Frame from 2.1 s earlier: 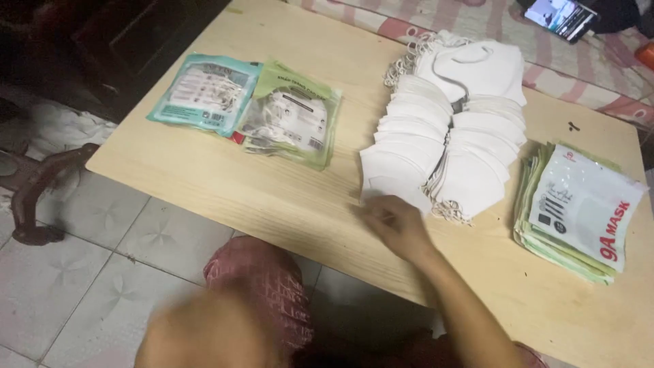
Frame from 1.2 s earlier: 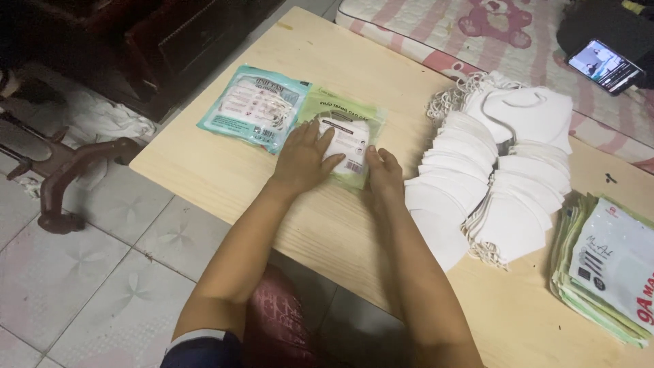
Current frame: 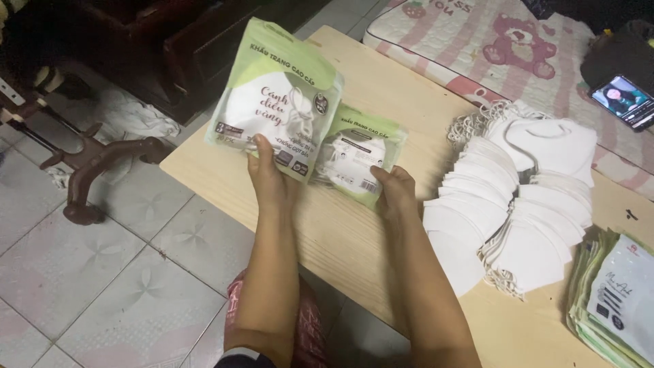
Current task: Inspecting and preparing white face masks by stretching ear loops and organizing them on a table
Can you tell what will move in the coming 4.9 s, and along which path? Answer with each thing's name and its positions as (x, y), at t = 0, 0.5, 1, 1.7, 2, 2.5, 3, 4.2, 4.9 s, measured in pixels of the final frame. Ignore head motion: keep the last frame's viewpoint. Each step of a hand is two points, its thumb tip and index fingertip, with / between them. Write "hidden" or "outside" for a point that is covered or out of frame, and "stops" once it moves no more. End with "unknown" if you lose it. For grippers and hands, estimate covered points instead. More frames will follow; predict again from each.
green mask packet: (276, 100) (246, 95) (256, 99) (250, 99) (264, 101) (384, 174) (374, 160) (347, 149) (357, 153)
green mask packet: (358, 153) (413, 106) (378, 162) (356, 156) (354, 158) (332, 146) hidden hidden hidden
left hand: (254, 128)/(264, 117) (232, 144)/(235, 131) (241, 142)/(250, 133) (235, 144)/(243, 134) (259, 143)/(267, 154) (372, 207)/(390, 195) (302, 161)/(301, 144) (294, 163)/(302, 135) (295, 154)/(310, 138)
right hand: (370, 169)/(378, 171) (407, 139)/(413, 112) (393, 142)/(402, 131) (377, 159)/(396, 154) (382, 162)/(402, 153) (423, 174)/(416, 168) (402, 165)/(404, 154) (348, 194)/(353, 159) (394, 225)/(399, 207)

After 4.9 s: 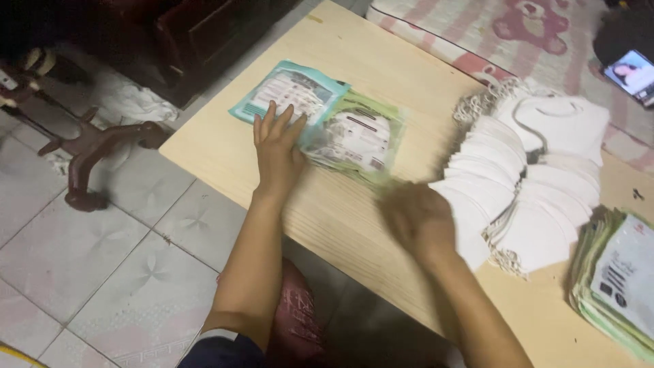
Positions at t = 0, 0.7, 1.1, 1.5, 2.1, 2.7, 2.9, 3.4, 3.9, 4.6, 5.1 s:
small stack of white face masks: hidden (447, 236) (435, 259) (422, 249) (422, 242) (430, 244) (429, 242) (426, 245) (419, 240) (427, 244) (427, 246)
white face mask: hidden hidden (463, 215) (452, 214) (492, 249) (436, 244) hidden hidden hidden hidden hidden
white face mask: hidden hidden hidden hidden hidden (458, 209) (458, 209) (454, 217) (517, 259) (441, 242) (441, 247)
left hand: (294, 138)/(310, 122) (422, 212)/(431, 204) (435, 235)/(440, 235) (413, 223)/(421, 222) (413, 217)/(422, 215) (419, 218)/(428, 217) (416, 218)/(424, 216) (414, 220)/(422, 222) (413, 216)/(422, 217) (420, 214)/(429, 217) (416, 212)/(427, 217)
right hand: (396, 211)/(402, 193) (455, 241)/(466, 223) (455, 252)/(454, 248) (454, 224)/(475, 207) (499, 240)/(508, 232) (445, 235)/(449, 234) (465, 218)/(475, 212) (467, 224)/(478, 221) (521, 245)/(531, 237) (457, 236)/(462, 229) (463, 239)/(468, 236)

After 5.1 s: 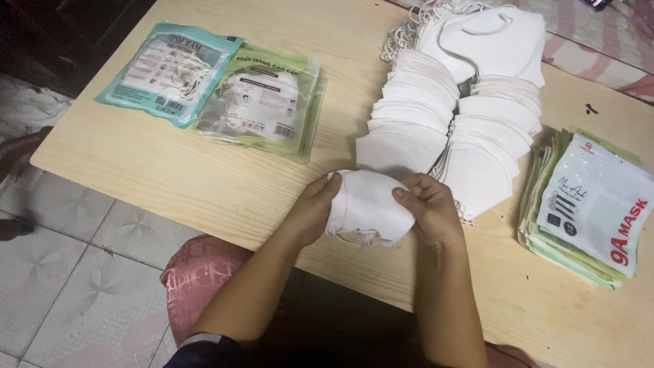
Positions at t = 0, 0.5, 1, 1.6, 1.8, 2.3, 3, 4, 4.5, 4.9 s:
small stack of white face masks: (360, 206) (360, 204) (360, 206) (363, 209) (365, 209) (366, 208) (360, 206) (384, 217) (388, 215) (381, 214)
white face mask: (393, 153) (393, 153) (384, 160) (376, 207) (371, 208) hidden hidden hidden hidden hidden
white face mask: hidden hidden hidden (396, 157) (396, 157) (389, 158) (420, 186) hidden hidden hidden
white face mask: hidden hidden hidden (477, 183) (477, 183) (477, 183) hidden (471, 182) (479, 182) (412, 214)
left hand: (339, 172)/(356, 174) (345, 178)/(357, 178) (343, 179)/(352, 180) (340, 176)/(352, 170) (342, 177)/(356, 172) (345, 179)/(353, 177) (346, 183)/(353, 172) (363, 188)/(372, 180) (367, 187)/(374, 177) (361, 187)/(370, 179)
right hand: (396, 191)/(402, 186) (386, 184)/(390, 180) (399, 170)/(413, 163) (400, 193)/(410, 191) (395, 196)/(403, 194) (398, 165)/(415, 143) (426, 183)/(446, 169) (473, 189)/(508, 172) (508, 185)/(518, 188) (435, 198)/(443, 198)

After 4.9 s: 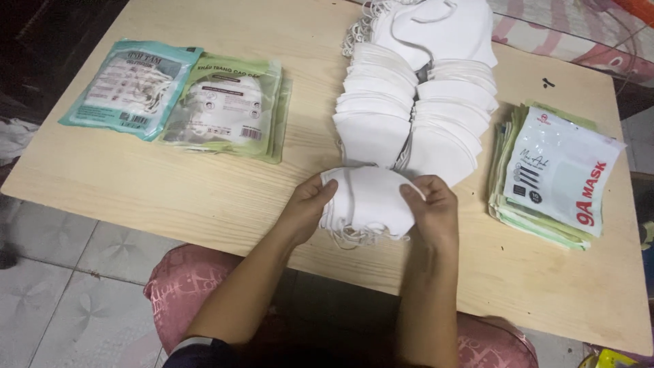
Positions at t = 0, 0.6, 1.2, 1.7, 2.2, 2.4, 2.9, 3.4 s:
white face mask: (441, 155) (441, 155) (432, 162) (443, 184) (375, 206) (372, 206) (380, 202) hidden
right hand: (403, 182)/(411, 181) (399, 179)/(403, 181) (455, 169)/(470, 163) (478, 182)/(492, 178) (401, 192)/(405, 186) (396, 193)/(401, 187) (407, 184)/(413, 180) (416, 184)/(421, 182)

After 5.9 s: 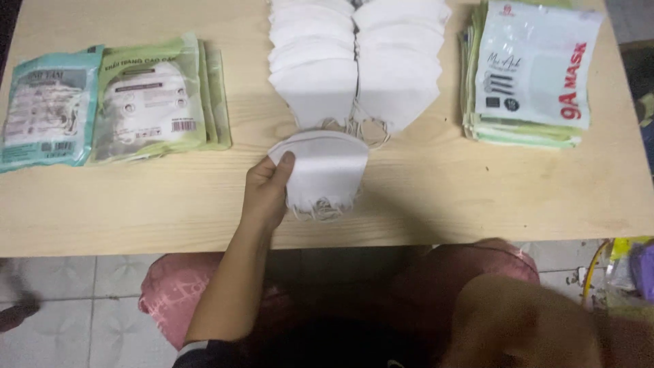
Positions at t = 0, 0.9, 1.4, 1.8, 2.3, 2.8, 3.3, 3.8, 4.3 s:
small stack of white face masks: (322, 172) (338, 172) (334, 160) (327, 156) (336, 169) (337, 170) (339, 170) stops
white face mask: (396, 94) (387, 98) (388, 95) (404, 86) (354, 163) (348, 167) (350, 166) hidden hidden
left hand: (289, 152)/(302, 155) (310, 147)/(315, 147) (305, 136)/(304, 131) (285, 139)/(298, 141) (299, 143)/(314, 141) (306, 150)/(320, 148) (302, 147)/(317, 145) (313, 152)/(324, 150) (327, 165)/(330, 150)
right hand: (463, 192)/(434, 139) (412, 100)/(422, 85) (424, 92)/(424, 85) (451, 84)/(455, 73) (389, 140)/(390, 133) (384, 146)/(383, 142) (384, 146)/(384, 142) (356, 158)/(359, 126) (356, 150)/(353, 145)

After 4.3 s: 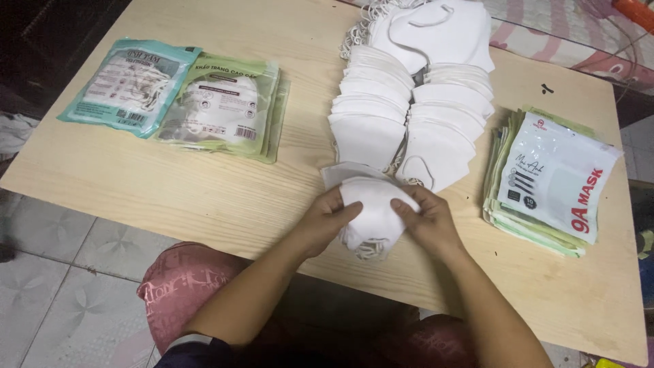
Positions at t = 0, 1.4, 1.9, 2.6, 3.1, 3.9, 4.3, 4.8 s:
white face mask: (437, 156) (437, 156) (437, 155) (447, 151) (377, 209) hidden hidden hidden
white face mask: hidden hidden hidden hidden (436, 153) (433, 153) (461, 149) (383, 204)
left hand: (362, 201)/(366, 189) (340, 182)/(349, 183) (345, 184)/(349, 184) (337, 185)/(345, 188) (339, 176)/(353, 181) (342, 184)/(345, 175) (333, 178)/(344, 173) (332, 173)/(349, 173)
right hand: (390, 197)/(389, 191) (386, 202)/(393, 210) (441, 174)/(474, 144) (484, 158)/(488, 158) (406, 195)/(408, 196) (446, 167)/(473, 147) (490, 160)/(496, 160) (413, 192)/(413, 184)

